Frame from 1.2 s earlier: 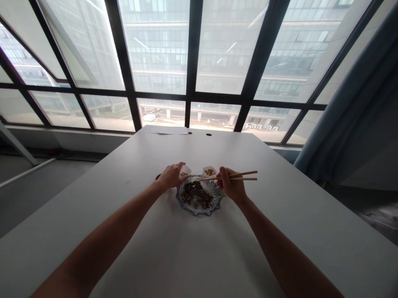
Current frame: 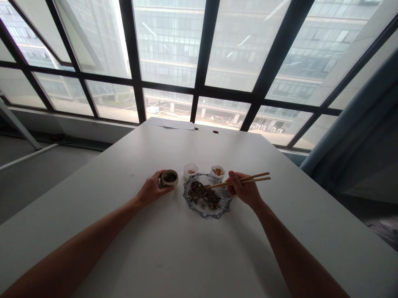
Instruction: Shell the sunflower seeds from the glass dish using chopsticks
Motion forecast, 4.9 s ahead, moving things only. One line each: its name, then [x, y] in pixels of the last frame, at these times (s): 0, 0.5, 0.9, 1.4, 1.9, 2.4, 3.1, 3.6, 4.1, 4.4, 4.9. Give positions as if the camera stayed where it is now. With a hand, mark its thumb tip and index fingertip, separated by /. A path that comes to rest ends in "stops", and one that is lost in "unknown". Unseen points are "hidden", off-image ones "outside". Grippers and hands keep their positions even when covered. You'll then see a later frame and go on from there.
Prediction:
pair of wooden chopsticks: [239, 181] [235, 185] [233, 182] [230, 182] [236, 178] [224, 178] [233, 187] [247, 189] [244, 189] stops
right hand: [229, 171]/[228, 184] [220, 178]/[224, 191] [221, 173]/[221, 186] [219, 172]/[219, 185] [235, 164]/[231, 177] [215, 165]/[209, 177] [221, 178]/[224, 193] [230, 183]/[237, 197] [229, 183]/[236, 196] [231, 180]/[236, 194] [230, 180]/[235, 194]

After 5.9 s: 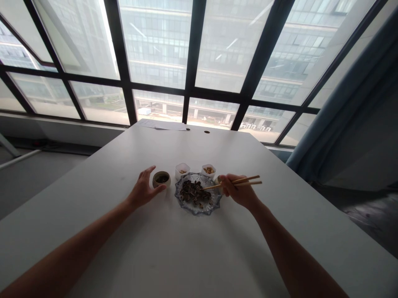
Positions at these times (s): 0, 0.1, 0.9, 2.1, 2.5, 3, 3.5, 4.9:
pair of wooden chopsticks: [233, 184] [238, 179] [273, 174] [232, 184] [232, 185] [232, 180] [199, 177] [223, 191]
left hand: [165, 185]/[158, 168] [167, 183]/[159, 165] [226, 194]/[227, 171] [168, 181]/[165, 168] [168, 189]/[160, 170] [168, 191]/[162, 173] stops
right hand: [221, 176]/[226, 188] [229, 169]/[229, 181] [264, 162]/[259, 174] [219, 179]/[222, 190] [220, 179]/[222, 192] [226, 170]/[223, 181] [189, 170]/[190, 181] [208, 182]/[214, 196]

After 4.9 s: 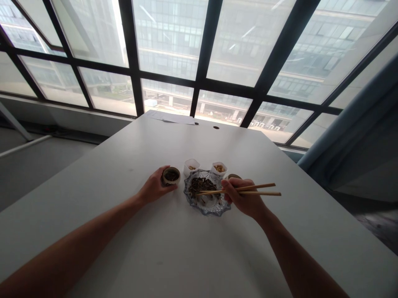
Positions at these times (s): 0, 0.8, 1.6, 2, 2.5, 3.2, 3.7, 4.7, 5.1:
pair of wooden chopsticks: [238, 191] [235, 192] [212, 177] [235, 186] [230, 189] [289, 170] [293, 171] [286, 170] [246, 178]
small beige ceramic cup: [234, 178] [234, 178] [234, 178] [234, 178] [234, 178] [234, 178] [239, 187] [236, 184] [236, 184]
left hand: [176, 186]/[171, 167] [176, 185]/[170, 166] [177, 188]/[172, 168] [177, 186]/[171, 168] [177, 186]/[172, 169] [229, 195]/[232, 170] [235, 194]/[244, 173] [219, 175]/[224, 168] [171, 167]/[170, 162]
right hand: [221, 181]/[226, 196] [217, 184]/[223, 198] [202, 168]/[203, 179] [220, 178]/[223, 192] [215, 182]/[220, 195] [276, 155]/[269, 170] [274, 159]/[274, 175] [277, 154]/[267, 170] [233, 172]/[234, 183]

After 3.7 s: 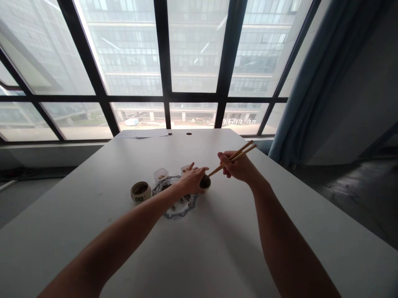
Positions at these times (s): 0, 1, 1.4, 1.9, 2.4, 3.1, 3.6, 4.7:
pair of wooden chopsticks: [231, 160] [225, 160] [202, 175] [205, 173] [225, 161] [220, 164] [201, 178] [233, 160]
left hand: [205, 191]/[210, 170] [186, 177]/[190, 170] [138, 181]/[139, 177] [139, 186]/[141, 181] [147, 194]/[142, 181] [147, 194]/[142, 181] [146, 194]/[142, 181] [206, 185]/[206, 168]
right hand: [215, 153]/[222, 166] [213, 149]/[215, 163] [188, 172]/[195, 181] [193, 167]/[199, 178] [211, 152]/[214, 164] [205, 157]/[209, 169] [187, 177]/[194, 185] [219, 150]/[224, 163]

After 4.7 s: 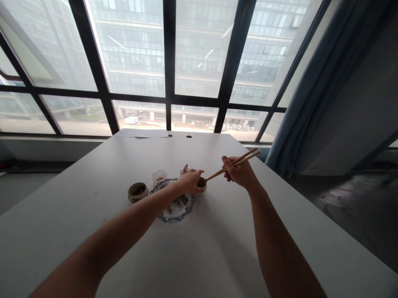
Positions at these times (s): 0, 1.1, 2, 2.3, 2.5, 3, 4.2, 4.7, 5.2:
pair of wooden chopsticks: [233, 166] [231, 164] [206, 178] [208, 174] [189, 173] [190, 174] [195, 178] [173, 179] [189, 178]
small beige ceramic cup: [201, 185] [200, 186] [192, 185] [192, 185] [192, 185] [192, 185] [192, 185] [192, 185] hidden
left hand: [204, 190]/[205, 173] [204, 191]/[205, 174] [144, 200]/[138, 181] [144, 202]/[139, 183] stops
right hand: [220, 156]/[223, 169] [220, 153]/[222, 167] [195, 171]/[199, 182] [202, 161]/[204, 173] [181, 161]/[183, 174] [179, 165]/[183, 177] [187, 168]/[189, 179] [165, 171]/[168, 180] [176, 172]/[181, 182]

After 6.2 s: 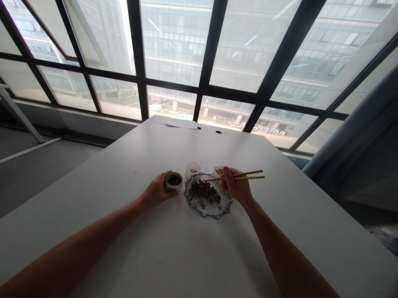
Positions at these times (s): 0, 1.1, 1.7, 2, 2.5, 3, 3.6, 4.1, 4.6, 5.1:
pair of wooden chopsticks: [234, 177] [274, 170] [278, 167] [265, 170] [240, 176] [239, 177] [269, 169] [277, 167] [240, 178] [247, 173]
left hand: [177, 192]/[173, 172] [237, 198]/[244, 175] [237, 194]/[238, 174] [210, 173]/[210, 164] [175, 177]/[173, 169] [177, 180]/[173, 171] [177, 181]/[174, 171] [177, 181]/[174, 171] [177, 181]/[174, 172] [178, 193]/[175, 172]
right hand: [224, 166]/[222, 177] [259, 161]/[264, 175] [264, 156]/[265, 170] [258, 157]/[251, 171] [228, 169]/[228, 179] [228, 168]/[229, 181] [258, 154]/[256, 169] [259, 156]/[258, 172] [227, 170]/[229, 181] [242, 158]/[240, 171]

